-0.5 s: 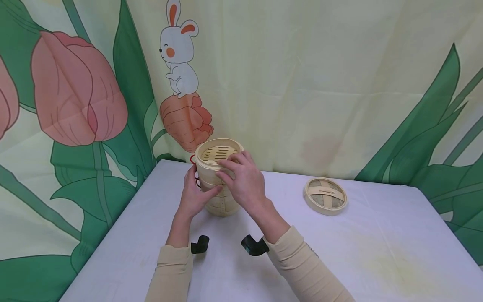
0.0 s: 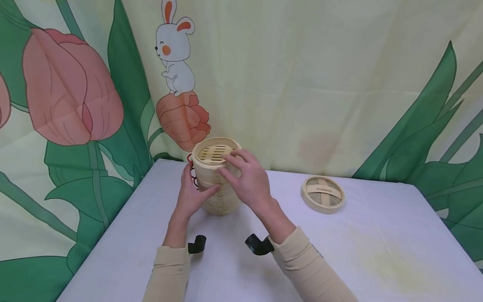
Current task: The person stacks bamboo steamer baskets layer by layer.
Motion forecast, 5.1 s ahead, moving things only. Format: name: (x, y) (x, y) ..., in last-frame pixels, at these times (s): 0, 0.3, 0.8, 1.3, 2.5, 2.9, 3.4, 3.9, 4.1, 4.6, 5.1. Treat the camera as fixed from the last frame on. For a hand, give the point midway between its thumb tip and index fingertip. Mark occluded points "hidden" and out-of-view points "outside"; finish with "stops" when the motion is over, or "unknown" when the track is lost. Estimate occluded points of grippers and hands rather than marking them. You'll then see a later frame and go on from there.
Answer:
round woven bamboo steamer lid: (324, 193) (324, 193) (324, 193) (324, 193) (323, 193) (323, 193) (323, 193) (324, 194) (323, 194) (322, 191) (312, 181)
left hand: (208, 171) (201, 169) (202, 159) (209, 155) stops
right hand: (223, 164) (233, 165) (265, 177) (299, 182) (325, 186) (325, 187) (326, 190) (326, 190) (326, 191) (325, 187) (316, 177)

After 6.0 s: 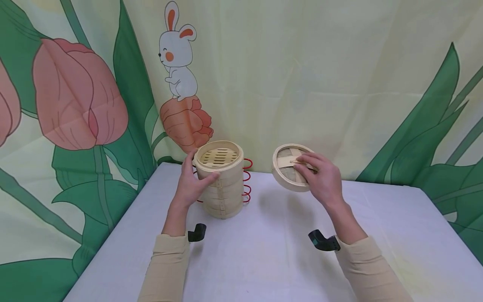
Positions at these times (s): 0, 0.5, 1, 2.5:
round woven bamboo steamer lid: (295, 166) (279, 156) (257, 149) (213, 148)
right hand: (299, 163) (283, 153) (260, 146) (213, 143)

